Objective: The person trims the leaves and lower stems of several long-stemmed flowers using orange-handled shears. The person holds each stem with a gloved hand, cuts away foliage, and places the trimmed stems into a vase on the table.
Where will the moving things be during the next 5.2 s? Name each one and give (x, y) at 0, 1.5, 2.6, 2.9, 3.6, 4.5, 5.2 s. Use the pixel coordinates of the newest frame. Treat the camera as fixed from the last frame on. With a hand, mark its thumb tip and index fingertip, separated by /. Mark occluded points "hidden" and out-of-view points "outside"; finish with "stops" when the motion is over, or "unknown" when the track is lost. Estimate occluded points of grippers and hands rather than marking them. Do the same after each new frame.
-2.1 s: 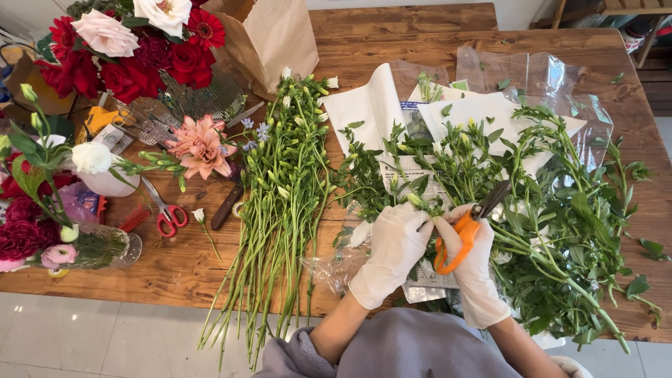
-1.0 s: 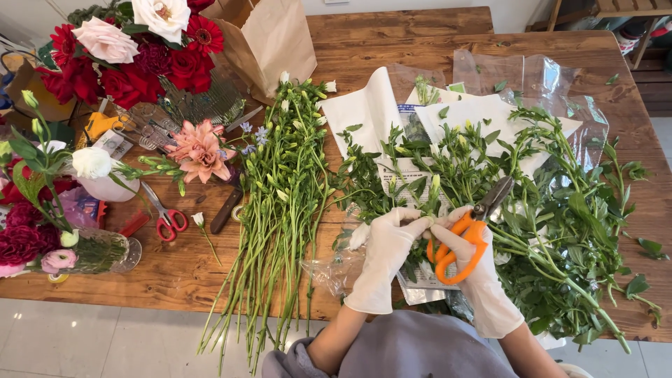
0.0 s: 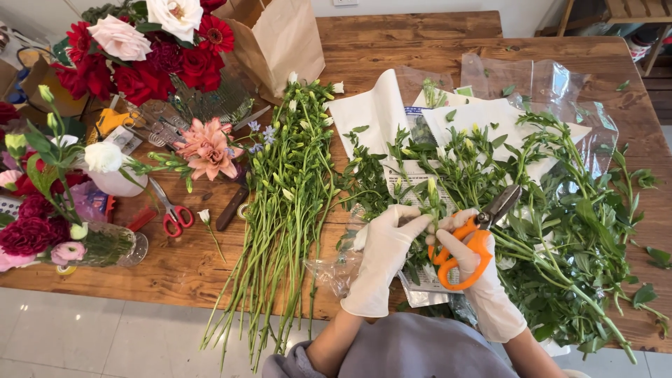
orange-handled shears: (476, 229) (424, 223) (461, 211) (441, 218) (461, 208) (470, 212) (462, 214)
short flower bud sprig: (435, 205) (333, 239) (161, 250) (161, 256) stops
short flower bud sprig: hidden hidden hidden hidden (434, 196) (440, 206) (412, 201)
left hand: (433, 218)/(421, 211) (352, 240)/(351, 238) (185, 242)/(184, 254) (307, 198)/(300, 187) (424, 199)/(419, 194) (437, 224)/(434, 213) (421, 209)/(418, 210)
right hand: (437, 229)/(455, 225) (402, 231)/(415, 225) (429, 217)/(443, 210) (407, 231)/(422, 220) (425, 210)/(442, 193) (436, 226)/(440, 219) (425, 210)/(444, 208)

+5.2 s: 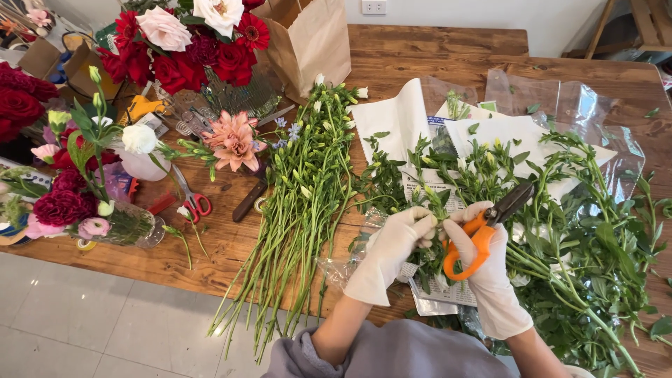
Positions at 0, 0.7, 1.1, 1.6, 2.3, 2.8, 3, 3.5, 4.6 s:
orange-handled shears: (482, 226) (456, 222) (425, 225) (472, 218) (492, 221) (513, 211) (480, 219) (487, 220) (428, 227)
short flower bud sprig: (437, 208) (416, 211) (193, 227) (214, 219) stops
short flower bud sprig: hidden hidden hidden hidden (457, 195) (483, 183) (442, 202) (425, 205) hidden
left hand: (440, 218)/(437, 219) (416, 241)/(411, 239) (236, 228)/(213, 227) (416, 213)/(409, 197) (448, 212)/(433, 178) (450, 212)/(438, 197) (454, 204)/(444, 201) (432, 204)/(434, 209) (229, 209)/(204, 213)
right hand: (445, 219)/(464, 219) (424, 222)/(440, 216) (418, 230)/(427, 228) (435, 216)/(457, 210) (456, 210)/(474, 208) (477, 199)/(497, 196) (445, 215)/(461, 210) (454, 213)/(474, 214) (422, 232)/(429, 229)

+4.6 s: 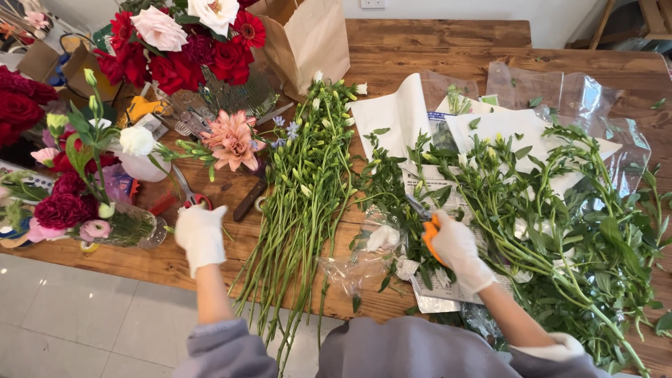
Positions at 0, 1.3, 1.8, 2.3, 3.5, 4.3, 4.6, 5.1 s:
orange-handled shears: (432, 224) (485, 215) (489, 217) (490, 223) (517, 220) (503, 198) (470, 226) (379, 225)
short flower bud sprig: hidden (446, 201) (451, 184) (459, 184) (452, 189) (363, 211) (196, 212) (208, 221)
left hand: (231, 208)/(206, 212) (436, 198)/(449, 210) (450, 209)/(444, 184) (449, 216)/(444, 214) (452, 218)/(444, 218) (368, 232)/(366, 240) (207, 215)/(204, 230) (359, 111)/(358, 121)
right hand: (425, 229)/(432, 226) (443, 221)/(463, 212) (452, 223)/(465, 213) (448, 225)/(470, 217) (465, 211)/(499, 204) (478, 205)/(490, 197) (465, 228)/(469, 233) (346, 240)/(360, 234)

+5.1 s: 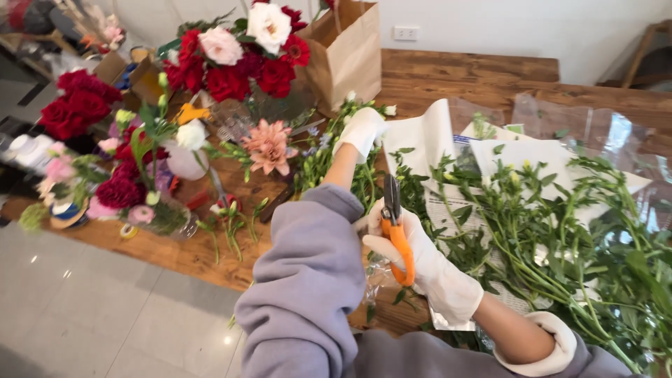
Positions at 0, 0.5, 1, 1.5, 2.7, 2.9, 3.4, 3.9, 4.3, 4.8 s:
orange-handled shears: (394, 226) (432, 298) (601, 315) outside (548, 292) (525, 275) (524, 252) (529, 257) (524, 262) (524, 262)
long leafy branching flower stem: (525, 268) (525, 268) (525, 268) (661, 189) (505, 235) (494, 229) (498, 227) (504, 225) (503, 229) (492, 233)
left hand: (382, 129)/(380, 138) (368, 99)/(362, 90) (432, 212)/(434, 222) (431, 209)/(441, 218) (477, 245)/(476, 235) (471, 241)/(469, 238) (490, 242)/(485, 211) (505, 244)/(503, 243) (498, 255)/(498, 257) (486, 241)/(471, 233)
right hand: (362, 237)/(375, 232) (401, 311)/(406, 298) (577, 320)/(589, 310) (670, 300)/outside (524, 290)/(529, 289) (499, 274)/(510, 263) (494, 245)/(505, 239) (501, 244)/(514, 243) (504, 246)/(517, 248) (495, 252)/(511, 249)

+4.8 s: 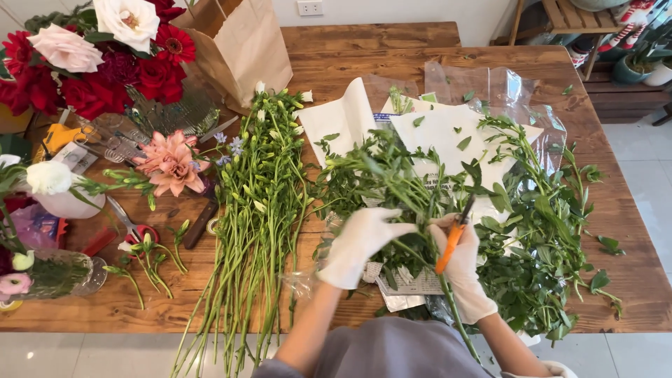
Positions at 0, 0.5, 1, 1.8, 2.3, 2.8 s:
orange-handled shears: (456, 231) (443, 226) (463, 209) (447, 191) (465, 190) (468, 195)
long leafy branching flower stem: (422, 215) (412, 218) (418, 220) (420, 240) stops
short flower bud sprig: hidden hidden hidden (412, 151) (426, 155) (433, 153)
left hand: (419, 224)/(404, 216) (412, 209)/(417, 203) (429, 227)/(427, 229) (411, 196)/(400, 200) (417, 203)/(414, 207) (436, 162)/(427, 158)
right hand: (429, 227)/(443, 221) (419, 222)/(431, 219) (422, 210)/(441, 199) (412, 193)/(429, 184) (429, 183)/(447, 182) (433, 192)/(451, 185)

